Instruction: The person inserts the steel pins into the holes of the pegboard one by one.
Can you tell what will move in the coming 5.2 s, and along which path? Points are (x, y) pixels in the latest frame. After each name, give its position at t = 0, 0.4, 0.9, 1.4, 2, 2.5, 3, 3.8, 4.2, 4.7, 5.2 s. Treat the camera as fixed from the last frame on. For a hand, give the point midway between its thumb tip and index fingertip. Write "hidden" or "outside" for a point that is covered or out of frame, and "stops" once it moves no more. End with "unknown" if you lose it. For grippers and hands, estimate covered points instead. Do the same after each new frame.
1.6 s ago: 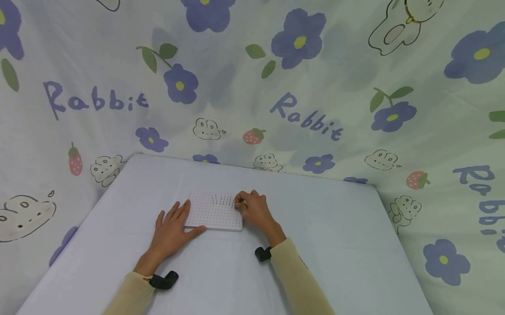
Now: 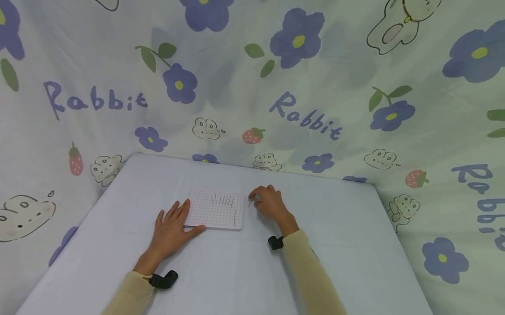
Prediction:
thin steel pin: (249, 204) (253, 207) (252, 208) (246, 205) (238, 201) stops
right hand: (244, 202) (245, 206) (249, 207) (248, 209) (230, 198) (227, 202) (228, 204) (230, 212) (226, 223) (230, 223) (231, 222)

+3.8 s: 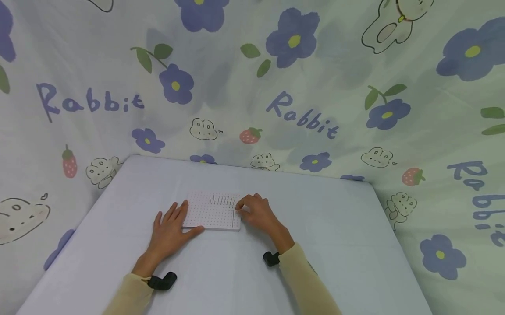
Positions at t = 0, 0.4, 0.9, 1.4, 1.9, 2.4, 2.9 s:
thin steel pin: (233, 218) (232, 222) (235, 224) (234, 223) (238, 220) (239, 204) hidden
right hand: (228, 212) (224, 223) (228, 224) (229, 223) (232, 216) (232, 202) unknown

